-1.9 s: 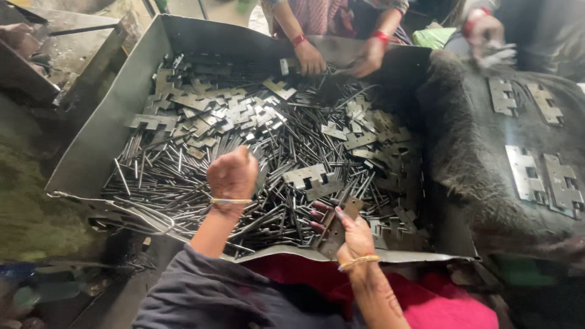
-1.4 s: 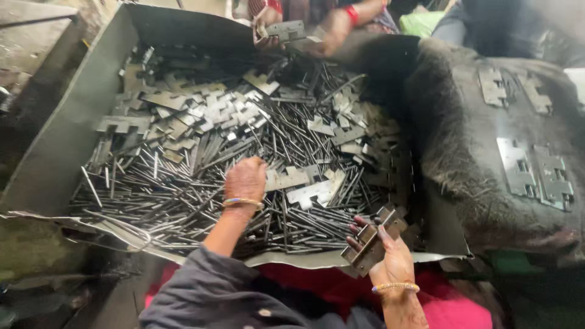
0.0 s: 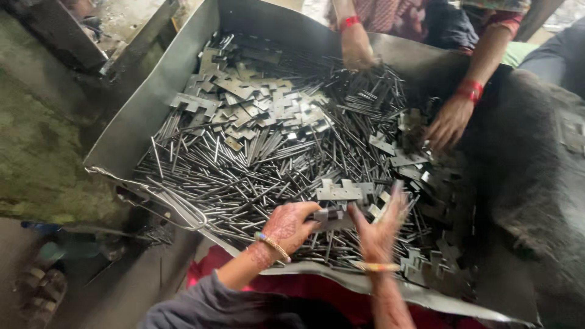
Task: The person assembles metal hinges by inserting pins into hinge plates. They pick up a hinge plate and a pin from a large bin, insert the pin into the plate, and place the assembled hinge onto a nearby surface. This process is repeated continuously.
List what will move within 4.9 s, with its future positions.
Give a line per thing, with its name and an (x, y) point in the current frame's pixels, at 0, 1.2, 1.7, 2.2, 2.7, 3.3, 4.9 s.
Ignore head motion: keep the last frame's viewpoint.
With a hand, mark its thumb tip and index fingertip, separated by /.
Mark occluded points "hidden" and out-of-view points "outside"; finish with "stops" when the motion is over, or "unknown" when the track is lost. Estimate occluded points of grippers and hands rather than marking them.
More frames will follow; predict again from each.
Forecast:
notched metal hinge plate: (333, 219) outside stops
notched metal hinge plate: hidden (393, 226) (351, 199) stops
notched metal hinge plate: hidden hidden (371, 174) (570, 256) (443, 268) (388, 240) outside
thin steel pin: hidden hidden hidden (560, 241) (424, 261) (377, 234) hidden
left hand: (320, 226)/(321, 217) (370, 245)/(384, 230) (327, 218)/(334, 206) (389, 175)/(389, 175) (378, 209)/(371, 205) (368, 249)/(362, 234) (335, 222)/(340, 213)
right hand: (345, 209)/(375, 186) (409, 227)/(395, 221) (368, 185)/(376, 182) (568, 239)/(557, 229) (443, 256)/(439, 247) (393, 233)/(375, 225) (479, 237)/(519, 220)

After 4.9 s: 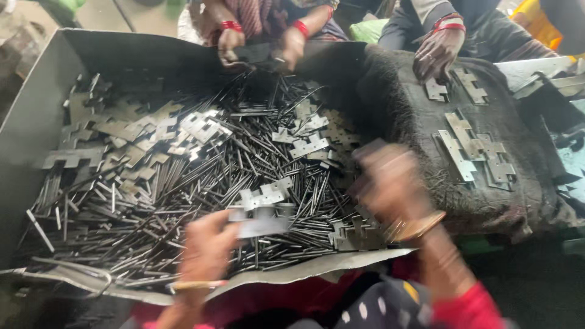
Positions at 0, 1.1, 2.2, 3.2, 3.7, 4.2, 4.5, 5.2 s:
notched metal hinge plate: (262, 196) (263, 200) (278, 196) (278, 196) (278, 196) (278, 196) (278, 196) hidden
notched metal hinge plate: (261, 224) hidden (273, 220) (269, 224) (425, 155) (451, 151) stops
notched metal hinge plate: hidden (348, 168) (322, 219) (277, 228) (430, 158) (452, 153) stops
notched metal hinge plate: hidden hidden hidden hidden hidden hidden (314, 192) (377, 212)
left hand: (239, 225)/(245, 214) (270, 195)/(268, 190) (260, 207)/(257, 193) (204, 188)/(206, 189) (162, 176)/(155, 177) (285, 223)/(292, 224) (239, 241)/(245, 238) (298, 196)/(296, 195)
right hand: (366, 188)/(384, 163) (345, 178)/(341, 168) (314, 204)/(308, 199) (285, 238)/(281, 226) (427, 165)/(438, 161) (299, 249)/(287, 218) (315, 200)/(318, 196) (371, 197)/(364, 200)

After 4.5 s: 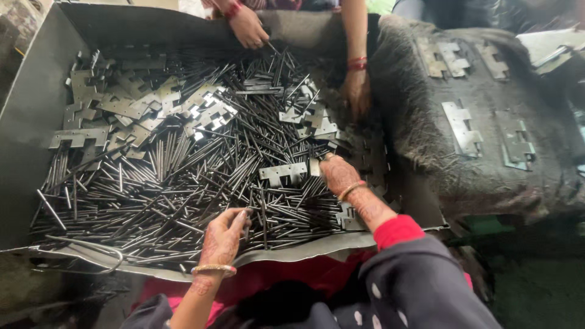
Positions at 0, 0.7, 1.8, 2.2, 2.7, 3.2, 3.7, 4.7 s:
notched metal hinge plate: (283, 174) hidden (225, 189) (303, 185) (498, 115) (503, 113) stops
notched metal hinge plate: (319, 166) (382, 189) (238, 179) (308, 186) (503, 117) stops
notched metal hinge plate: hidden hidden hidden hidden hidden (319, 204) (303, 209) (262, 223)
notched metal hinge plate: hidden hidden hidden hidden hidden hidden (323, 173) (304, 221)
left hand: (244, 213)/(250, 211) (304, 171)/(302, 171) (232, 206)/(228, 201) (155, 134)/(151, 136) (155, 147)/(150, 155) (304, 245)/(309, 221) (264, 220)/(262, 214) (248, 201)/(246, 195)
right hand: (321, 176)/(324, 171) (378, 172)/(371, 174) (244, 173)/(255, 151) (317, 193)/(316, 180) (498, 115)/(517, 113) (324, 187)/(307, 185) (320, 177)/(319, 176) (302, 205)/(295, 200)

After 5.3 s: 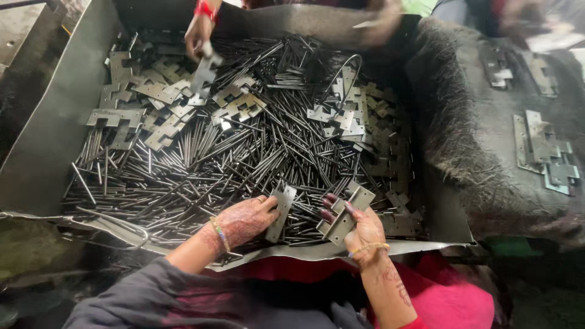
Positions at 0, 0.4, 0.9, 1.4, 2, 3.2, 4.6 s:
notched metal hinge plate: (281, 213) (322, 211) (248, 213) (377, 186) (507, 145) stops
notched metal hinge plate: (348, 213) (333, 218) (255, 214) (381, 191) (512, 146) stops
notched metal hinge plate: hidden hidden hidden hidden (265, 181) hidden (260, 208)
notched metal hinge plate: hidden hidden hidden hidden hidden (395, 212) (267, 208)
left hand: (263, 220)/(275, 211) (319, 192)/(314, 183) (248, 215)/(246, 208) (177, 136)/(173, 138) (253, 184)/(246, 167) (331, 127)/(333, 128) (249, 190)/(255, 183)
right hand: (348, 203)/(344, 193) (347, 191)/(322, 188) (268, 202)/(271, 173) (392, 205)/(395, 193) (365, 189)/(372, 154) (397, 194)/(385, 193) (286, 211)/(283, 193)

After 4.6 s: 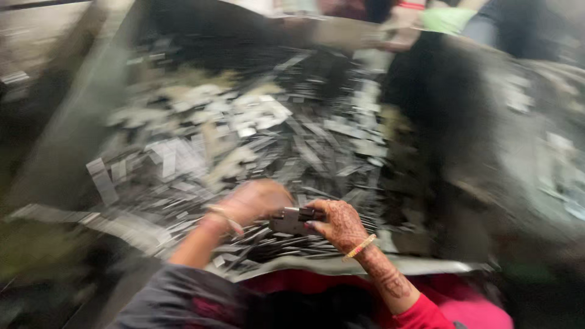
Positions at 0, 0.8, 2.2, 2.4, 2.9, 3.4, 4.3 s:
notched metal hinge plate: (291, 220) (553, 184) stops
notched metal hinge plate: (298, 221) (555, 186) stops
notched metal hinge plate: hidden (330, 195) (325, 180) (297, 220) (264, 210) (397, 190) outside
notched metal hinge plate: hidden hidden (386, 250) (318, 236) (271, 209) (401, 196) outside
thin steel pin: hidden hidden (359, 258) (304, 232) hidden hidden hidden
left hand: (276, 199)/(281, 191) (305, 199)/(301, 192) (299, 192)/(297, 174) (278, 232)/(273, 207) (263, 216)/(267, 204) (223, 127)/(226, 126) (329, 219)/(328, 212)
right hand: (312, 224)/(310, 205) (337, 230)/(325, 220) (376, 231)/(362, 223) (332, 212)/(311, 207) (283, 199)/(296, 169) (403, 206)/(411, 193) (356, 205)/(339, 197)

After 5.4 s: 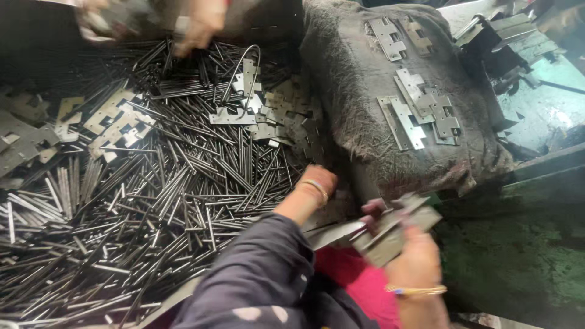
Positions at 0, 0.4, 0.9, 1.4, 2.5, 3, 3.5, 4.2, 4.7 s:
notched metal hinge plate: (230, 231) (229, 229) (101, 267) (256, 231) (439, 108) (445, 113) stops
notched metal hinge plate: (399, 232) (251, 247) (113, 263) (261, 231) (445, 110) (447, 114) stops
notched metal hinge plate: hidden hidden hidden hidden (118, 261) (254, 227) hidden hidden (169, 204)
notched metal hinge plate: hidden hidden hidden hidden hidden hidden hidden (396, 214) (241, 219)
thin steel pin: (391, 227) (245, 244) hidden hidden hidden hidden hidden hidden hidden
thin steel pin: hidden hidden hidden hidden hidden hidden hidden (378, 235) (233, 228)
left hand: (322, 191)/(324, 188) (221, 224)/(221, 212) (141, 246)/(144, 234) (27, 141)/(19, 120) (65, 227)/(43, 209) (234, 254)/(217, 235) (161, 275)/(146, 262) (308, 138)/(304, 127) (162, 216)/(151, 197)
right hand: (404, 210)/(387, 202) (270, 210)/(248, 208) (156, 225)/(159, 188) (265, 237)/(264, 215) (439, 107)/(457, 100) (250, 210)/(240, 194) (243, 155)/(248, 153) (400, 200)/(386, 191) (238, 198)/(227, 199)

